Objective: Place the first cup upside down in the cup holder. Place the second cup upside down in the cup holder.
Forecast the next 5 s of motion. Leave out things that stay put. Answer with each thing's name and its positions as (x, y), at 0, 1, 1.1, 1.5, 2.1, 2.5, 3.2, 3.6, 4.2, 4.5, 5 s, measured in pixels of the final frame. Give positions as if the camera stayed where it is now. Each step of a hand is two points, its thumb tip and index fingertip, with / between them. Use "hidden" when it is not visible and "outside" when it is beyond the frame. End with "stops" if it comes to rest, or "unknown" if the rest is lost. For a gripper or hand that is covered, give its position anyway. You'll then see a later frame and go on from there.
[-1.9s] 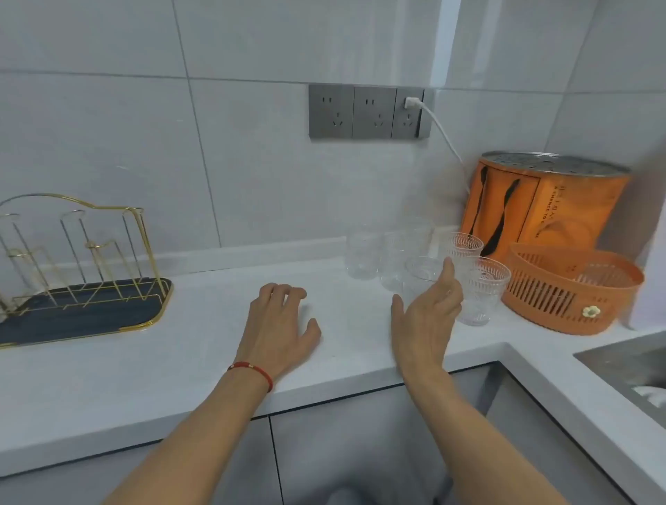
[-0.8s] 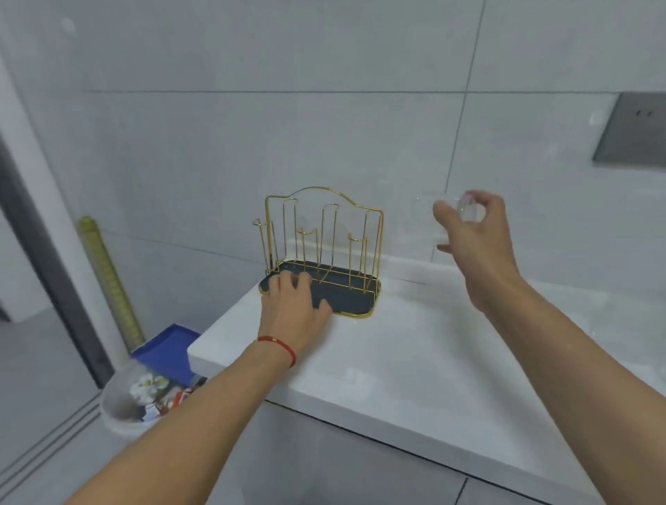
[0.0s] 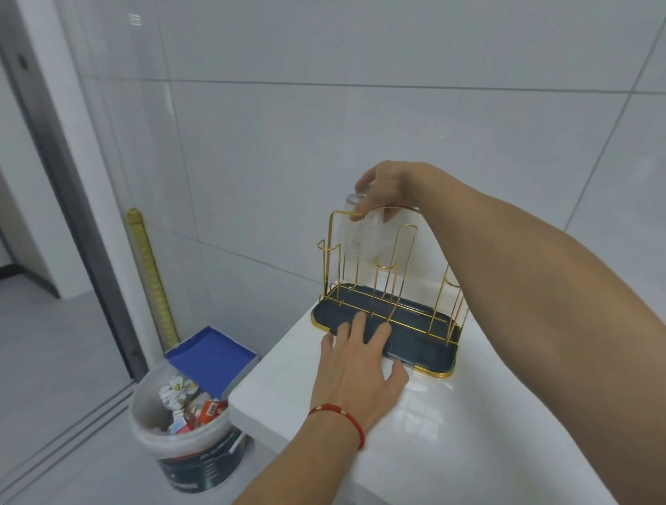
clear ribbed glass cup: (361, 224) (358, 242) stops
clear ribbed glass cup: outside outside outside outside outside outside (548, 255) (448, 189) (406, 249) (410, 255) (410, 255)
left hand: (396, 359)/(384, 326) (399, 363)/(392, 353) (427, 369)/(420, 357) outside outside outside (407, 363)/(394, 334) (413, 377)/(402, 350) (410, 376)/(400, 349) (411, 382)/(405, 354) (549, 443)/(532, 400)
right hand: (348, 221)/(356, 195) (573, 296)/(552, 285) (633, 375)/(607, 361) outside outside outside (622, 233)/(612, 220) (448, 170)/(464, 151) (404, 242)/(395, 220) (514, 205)/(489, 198) outside

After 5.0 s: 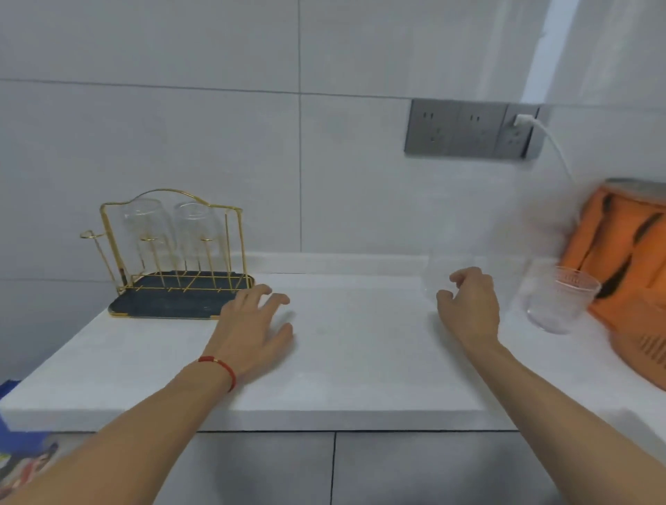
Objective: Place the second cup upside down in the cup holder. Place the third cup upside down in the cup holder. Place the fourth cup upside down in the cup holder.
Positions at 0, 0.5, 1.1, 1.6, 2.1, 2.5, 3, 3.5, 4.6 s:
clear ribbed glass cup: (499, 284) (498, 287) (387, 304) (307, 271) (263, 197) (241, 211) (241, 230) stops
clear ribbed glass cup: (444, 273) (444, 273) (444, 273) (444, 273) (444, 273) (444, 273) (444, 273) (444, 273) (295, 292)
left hand: (287, 326)/(286, 307) (381, 326)/(375, 298) (395, 318)/(362, 272) (265, 296)/(261, 285) (257, 316)/(245, 310) (255, 317)/(244, 310) (254, 315)/(243, 310) (282, 318)/(274, 313) (283, 268)/(286, 275)
right hand: (447, 296)/(453, 281) (464, 298)/(525, 289) (382, 332)/(396, 279) (319, 254)/(322, 249) (253, 189)/(267, 164) (238, 210)/(239, 183) (255, 230)/(252, 205) (425, 285)/(443, 259) (300, 304)/(312, 263)

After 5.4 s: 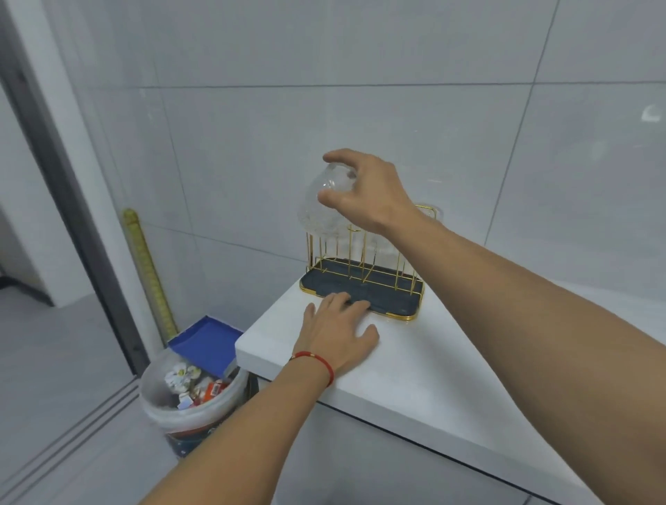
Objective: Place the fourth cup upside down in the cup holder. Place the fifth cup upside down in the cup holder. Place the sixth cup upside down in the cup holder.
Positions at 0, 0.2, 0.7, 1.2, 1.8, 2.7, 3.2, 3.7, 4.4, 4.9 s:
clear ribbed glass cup: (327, 201) (318, 219) (312, 242) stops
clear ribbed glass cup: hidden hidden hidden hidden outside outside (564, 343) (420, 211) (354, 253) (355, 253)
left hand: (371, 325)/(367, 304) (370, 324)/(366, 302) (370, 325)/(367, 301) (384, 330)/(381, 304) outside outside (544, 320)/(536, 306) (407, 331)/(395, 303) (407, 336)/(398, 304) (414, 332)/(410, 303)
right hand: (323, 191)/(325, 155) (307, 209)/(309, 176) (299, 224)/(309, 205) (452, 286)/(438, 269) outside outside (595, 339)/(577, 333) (424, 198)/(449, 168) (341, 229)/(360, 222) (532, 302)/(524, 281)

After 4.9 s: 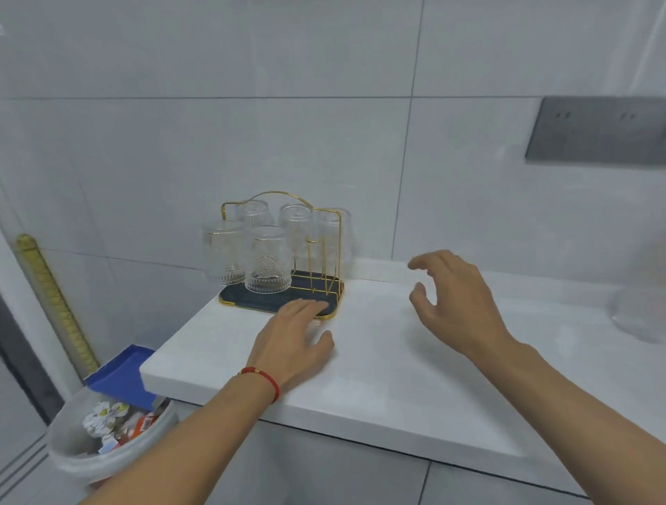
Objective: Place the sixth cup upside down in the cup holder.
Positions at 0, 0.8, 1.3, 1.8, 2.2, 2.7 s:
clear ribbed glass cup: (641, 307) (651, 306) (533, 301) (408, 318) (356, 232) (324, 245)
left hand: (328, 330)/(325, 303) (519, 362)/(511, 322) (536, 353)/(501, 300) (402, 299)/(403, 289) (333, 328)/(328, 308) (338, 338)/(325, 336)
right hand: (421, 288)/(415, 270) (618, 308)/outside (534, 328)/(565, 294) (444, 311)/(439, 284) (361, 226)/(371, 188) (305, 225)/(310, 205)

